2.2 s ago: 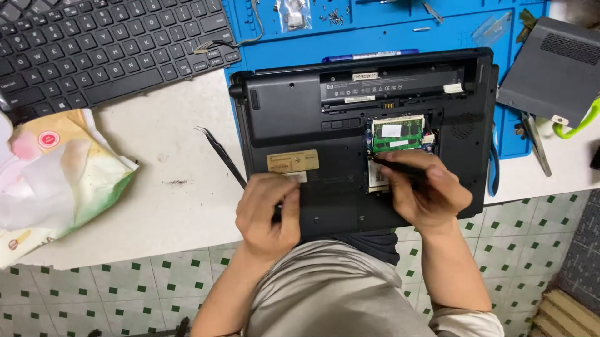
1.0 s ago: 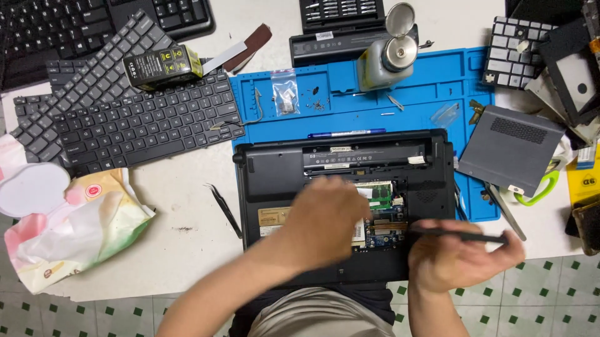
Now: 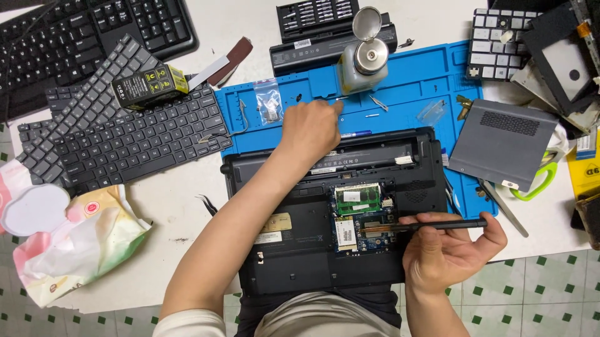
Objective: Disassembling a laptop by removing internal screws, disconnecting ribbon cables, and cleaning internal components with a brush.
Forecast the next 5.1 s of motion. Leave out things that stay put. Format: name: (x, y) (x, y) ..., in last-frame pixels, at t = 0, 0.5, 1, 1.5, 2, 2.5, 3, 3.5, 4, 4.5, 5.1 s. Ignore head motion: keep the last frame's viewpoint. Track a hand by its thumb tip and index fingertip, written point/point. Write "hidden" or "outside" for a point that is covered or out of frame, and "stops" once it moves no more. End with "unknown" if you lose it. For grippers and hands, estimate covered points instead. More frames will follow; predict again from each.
black precision screwdriver: (441, 225) (440, 226) (438, 226) (437, 226) (437, 227) (435, 227) (439, 225) (415, 244) (393, 270) (381, 276) (376, 272)
small silver screwdriver bit: hidden hidden hidden hidden hidden (350, 101) (355, 163) (361, 245) (348, 270) hidden hidden
left hand: (320, 123)/(334, 112) (324, 119)/(344, 99) (328, 112)/(339, 106) (330, 117)/(333, 121) (343, 106)/(337, 112) (348, 103)/(341, 104) (339, 195)/(341, 193) (346, 239)/(346, 243) (338, 268)/(338, 271) (331, 274)/(335, 280) (330, 274)/(334, 268)
right hand: (430, 226)/(481, 219) (429, 227)/(481, 219) (427, 227)/(478, 219) (427, 228)/(478, 219) (427, 229)/(476, 219) (426, 231)/(476, 219) (427, 223)/(480, 221) (405, 244)/(458, 243) (384, 270)/(432, 267) (372, 279)/(421, 272) (364, 270)/(409, 270)

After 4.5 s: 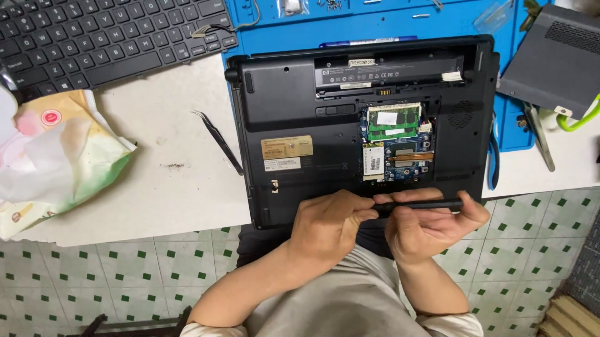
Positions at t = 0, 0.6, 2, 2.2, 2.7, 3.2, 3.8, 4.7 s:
black precision screwdriver: (418, 205) (419, 200) (407, 148) (406, 146) (400, 148) (399, 147) (398, 143) (437, 152)
small silver screwdriver bit: hidden hidden (365, 126) (364, 128) (364, 136) (364, 136) (365, 139) (385, 148)
left hand: (370, 202)/(373, 208) (368, 201)/(372, 195) (298, 163)/(301, 162) (298, 161)/(302, 163) (297, 165)/(305, 165) (299, 165)/(307, 166) (300, 168)/(309, 167) (311, 171)/(318, 164)
right hand: (405, 209)/(467, 200) (402, 199)/(463, 197) (392, 155)/(443, 151) (392, 152)/(443, 144) (389, 153)/(426, 148) (392, 149)/(427, 148) (393, 145)/(427, 147) (419, 151)/(481, 155)

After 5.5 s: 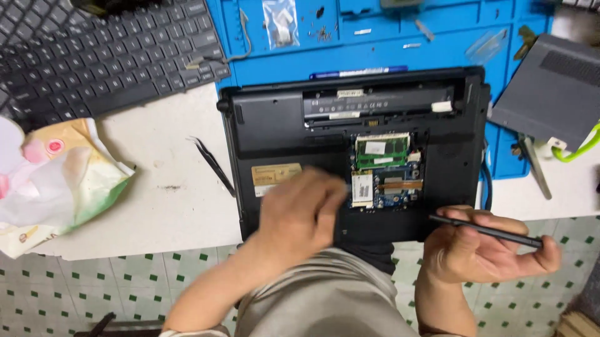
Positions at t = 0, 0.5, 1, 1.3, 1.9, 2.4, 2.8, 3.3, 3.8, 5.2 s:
black precision screwdriver: (487, 231) (484, 209) (481, 205) (477, 204) (480, 205) (492, 208) (508, 194) (476, 193) (458, 185) (392, 191)
small silver screwdriver bit: (412, 46) (412, 46) (412, 46) (412, 46) (414, 52) (437, 60) (436, 190) (411, 192) (398, 198) (354, 182)
left hand: (335, 189)/(341, 195) (351, 42)/(362, 36) (370, 35)/(369, 35) (387, 50)/(387, 59) (384, 40)/(393, 44) (416, 58)/(408, 62) (409, 185)/(411, 184) (394, 187)/(386, 186) (383, 197)/(381, 202) (297, 165)/(303, 158)
right hand: (471, 225)/(533, 243) (470, 205)/(529, 213) (469, 203)/(528, 207) (466, 201)/(524, 206) (466, 202)/(527, 210) (483, 202)/(542, 215) (495, 188)/(573, 198) (460, 187)/(543, 200) (444, 186)/(518, 178) (378, 186)/(430, 196)

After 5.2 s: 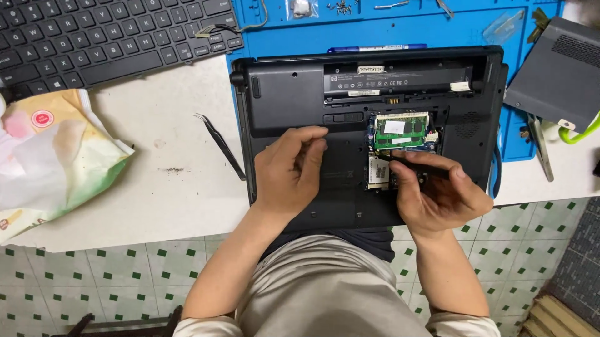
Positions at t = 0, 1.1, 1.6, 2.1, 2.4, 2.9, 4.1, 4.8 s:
black precision screwdriver: (416, 167) (401, 160) (405, 160) (410, 159) (409, 158) (406, 161) (513, 169) (503, 166)
small silver screwdriver bit: (379, 156) (372, 151) (371, 149) (373, 147) (374, 149) (375, 151) hidden (402, 4)
left hand: (317, 140)/(323, 132) (320, 137)/(329, 134) (324, 137)/(332, 135) (324, 140)/(331, 135) (323, 139)/(332, 135) (323, 137)/(333, 134) (353, 56)/(372, 53) (354, 18)/(370, 28)
right hand: (398, 163)/(460, 169) (382, 162)/(420, 160) (385, 163)/(420, 164) (396, 163)/(432, 162) (394, 161)/(444, 159) (386, 164)/(432, 160) (487, 161)/(564, 182) (477, 163)/(566, 169)

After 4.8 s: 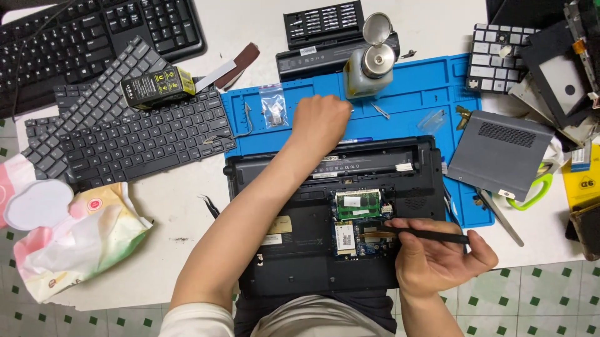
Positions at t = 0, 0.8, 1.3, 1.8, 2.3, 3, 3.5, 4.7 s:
black precision screwdriver: (425, 234) (461, 235) (474, 272) (464, 279) (458, 269) (467, 267) stops
blue and silver marker pen: (354, 140) (354, 140) (354, 140) (354, 140) (354, 140) (354, 140) (332, 129) (337, 129)
small silver screwdriver bit: (352, 110) (340, 114) (333, 117) stops
left hand: (320, 120)/(333, 126) (307, 119)/(322, 120) (233, 214)/(229, 200) (244, 224)/(226, 207) (246, 214)/(224, 198) (292, 128)/(288, 128) (288, 121)/(284, 126) (294, 122)/(280, 127)
right hand: (408, 232)/(468, 237) (440, 229)/(510, 246) (466, 267)/(473, 254) (462, 267)/(464, 261) (459, 256)/(460, 250) (468, 252)/(467, 247) stops

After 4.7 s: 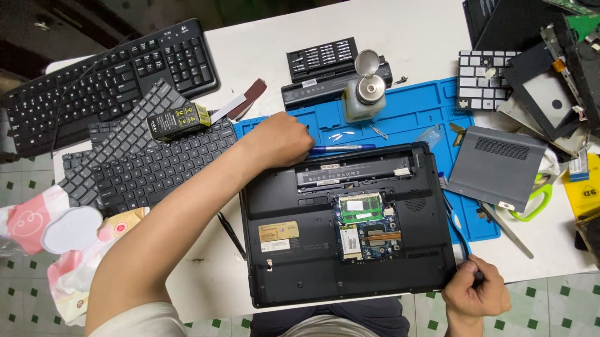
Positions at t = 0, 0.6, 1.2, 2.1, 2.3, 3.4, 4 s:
black precision screwdriver: (477, 276) (478, 275) (477, 273) (474, 274) (477, 283) (416, 233) (402, 239)
blue and silver marker pen: (341, 148) (285, 110) (288, 124) stops
left hand: (301, 144)/(289, 149) (248, 121)/(247, 119) (295, 142)/(299, 137) (326, 132)/(334, 138) (326, 131)/(333, 138) (355, 251)/(351, 249) (351, 249)/(346, 245)
right hand: (476, 262)/(474, 256) (476, 262)/(474, 254) (474, 260)/(473, 253) (474, 261)/(469, 255) (479, 267)/(472, 263) (428, 233)/(439, 219) (403, 236)/(419, 228)

